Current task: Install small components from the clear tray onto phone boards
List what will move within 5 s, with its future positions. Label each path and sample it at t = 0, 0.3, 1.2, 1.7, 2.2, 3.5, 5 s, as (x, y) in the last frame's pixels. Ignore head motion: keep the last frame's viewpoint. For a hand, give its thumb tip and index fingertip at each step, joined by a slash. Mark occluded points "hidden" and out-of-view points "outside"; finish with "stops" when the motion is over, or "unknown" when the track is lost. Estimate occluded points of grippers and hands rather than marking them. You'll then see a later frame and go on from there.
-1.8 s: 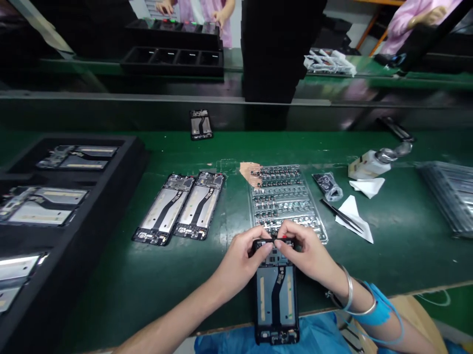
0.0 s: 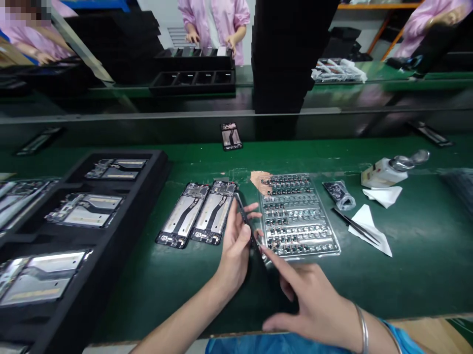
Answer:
phone assembly with exposed board: (250, 226) (274, 200) (308, 141) stops
phone assembly with exposed board: (231, 136) (231, 136) (231, 136) (231, 136) (231, 136) (231, 136) (270, 132)
small black component: hidden hidden hidden (275, 237) (283, 247) (286, 249) (266, 232)
left hand: (247, 220)/(241, 198) (259, 224)/(251, 199) (271, 231)/(273, 216) (276, 234)/(272, 250) (287, 247)/(281, 259) (287, 249)/(283, 259) (267, 226)/(266, 237)
right hand: (268, 316)/(263, 249) (298, 209)/(294, 202) (285, 212)/(289, 213) (284, 226)/(288, 230) (304, 212)/(303, 208) (291, 250)/(292, 253) (274, 148)/(286, 137)

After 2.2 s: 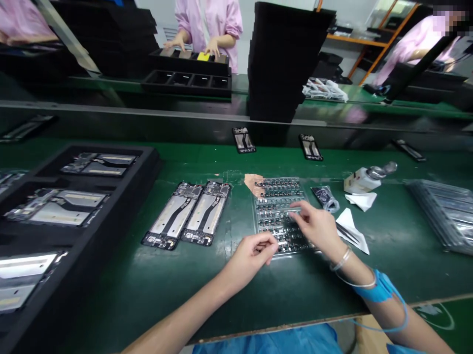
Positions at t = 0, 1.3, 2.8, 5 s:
phone assembly with exposed board: (243, 140) (243, 140) (265, 137) (273, 231)
small black component: (276, 245) (279, 247) (261, 231) hidden
left hand: (280, 245)/(275, 257) (281, 246)/(277, 256) (263, 225)/(261, 236) (238, 216)/(244, 213)
right hand: (295, 213)/(294, 210) (284, 248)/(285, 251) (268, 153)/(280, 144) (284, 236)/(291, 214)

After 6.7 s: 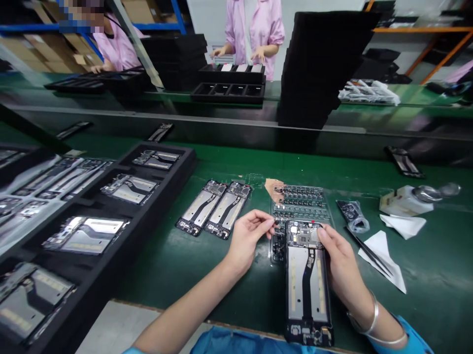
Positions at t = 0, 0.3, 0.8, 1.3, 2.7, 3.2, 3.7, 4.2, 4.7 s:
phone assembly with exposed board: (308, 283) (303, 289) (298, 290) (299, 291) (291, 289) (291, 288) (291, 288) (291, 290) (292, 286)
small black component: (275, 223) (284, 233) hidden hidden hidden hidden hidden hidden hidden
left hand: (276, 221)/(274, 223) (281, 232)/(285, 235) (281, 242)/(290, 244) (288, 242)/(292, 241) (297, 250)/(298, 250) (295, 249)/(297, 249) (294, 247)/(298, 249) (296, 251)/(296, 251) (301, 256)/(294, 232)
right hand: (316, 230)/(313, 233) (306, 238)/(305, 245) (302, 242)/(299, 249) (303, 240)/(303, 248) (294, 246)/(306, 255) (295, 246)/(305, 255) (295, 246)/(306, 257) (295, 249)/(306, 257) (301, 242)/(310, 254)

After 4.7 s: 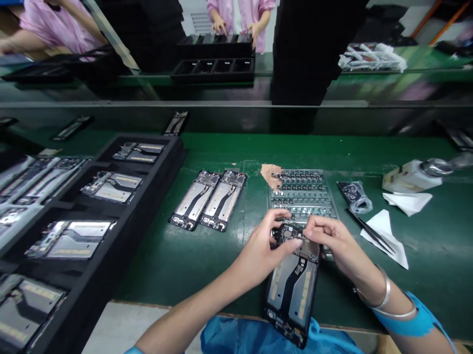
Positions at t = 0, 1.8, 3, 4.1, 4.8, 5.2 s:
phone assembly with exposed board: (293, 283) (310, 142) (341, 134) stops
small black component: hidden hidden (288, 223) (292, 235) (297, 242) (295, 240)
left hand: (302, 245)/(294, 220) (281, 228)/(289, 218) (286, 224)/(285, 229) (292, 241)/(291, 251) (296, 242)/(294, 253) (296, 238)/(293, 248)
right hand: (302, 230)/(312, 241) (324, 139)/(325, 147) (287, 221)/(290, 226) (364, 214)/(364, 213) (366, 212)/(366, 207) (358, 213)/(360, 212)

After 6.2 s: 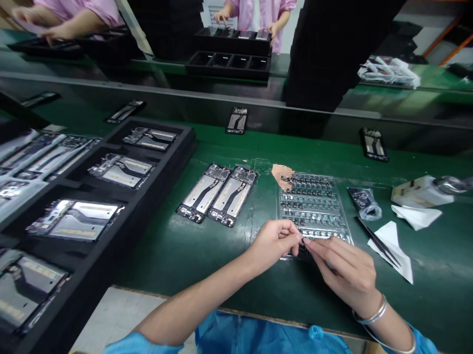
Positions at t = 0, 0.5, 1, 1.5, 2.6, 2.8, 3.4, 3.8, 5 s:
phone assembly with exposed board: (233, 195) (235, 194) (238, 209) (287, 301) (321, 286) (318, 288) (308, 292) (301, 291) (306, 265)
small black component: (302, 241) (231, 210) (224, 223) (258, 232) hidden hidden hidden hidden hidden
left hand: (307, 237)/(301, 245) (235, 206)/(234, 214) (222, 221)/(225, 227) (250, 236)/(256, 240) (312, 243)/(302, 231) (314, 250)/(307, 235) (307, 244)/(298, 242) (308, 244)/(300, 242) (285, 229)/(330, 273)
right hand: (315, 252)/(304, 248) (249, 187)/(248, 165) (253, 187)/(253, 183) (287, 236)/(283, 208) (316, 239)/(307, 217) (313, 236)/(307, 225) (305, 243)/(312, 249) (306, 242)/(314, 252) (337, 237)/(329, 240)

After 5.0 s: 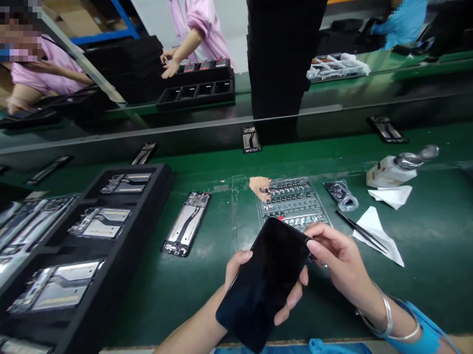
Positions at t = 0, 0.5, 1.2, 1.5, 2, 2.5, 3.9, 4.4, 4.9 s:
phone assembly with exposed board: (264, 283) (259, 266) (303, 140) (306, 143) stops
black tweezers: (361, 230) (361, 230) (361, 230) (361, 230) (392, 234) (385, 241) stops
clear plastic component tray: (293, 209) (293, 209) (293, 209) (293, 209) (293, 209) (293, 209) (293, 209) (295, 227) (294, 234)
left hand: (252, 247)/(305, 281) (250, 238)/(287, 238) (281, 253)/(278, 219) (279, 251)/(277, 221) (269, 236)/(262, 212) (272, 240)/(270, 217) (290, 263)/(291, 276) (289, 271)/(287, 284) (291, 263)/(288, 276)
right hand: (307, 241)/(302, 244) (287, 272)/(286, 223) (313, 135)/(310, 139) (353, 202)/(353, 201) (386, 233)/(385, 226) (345, 277)/(348, 285) (326, 229)/(329, 231) (348, 215)/(345, 209) (347, 216)/(348, 215)

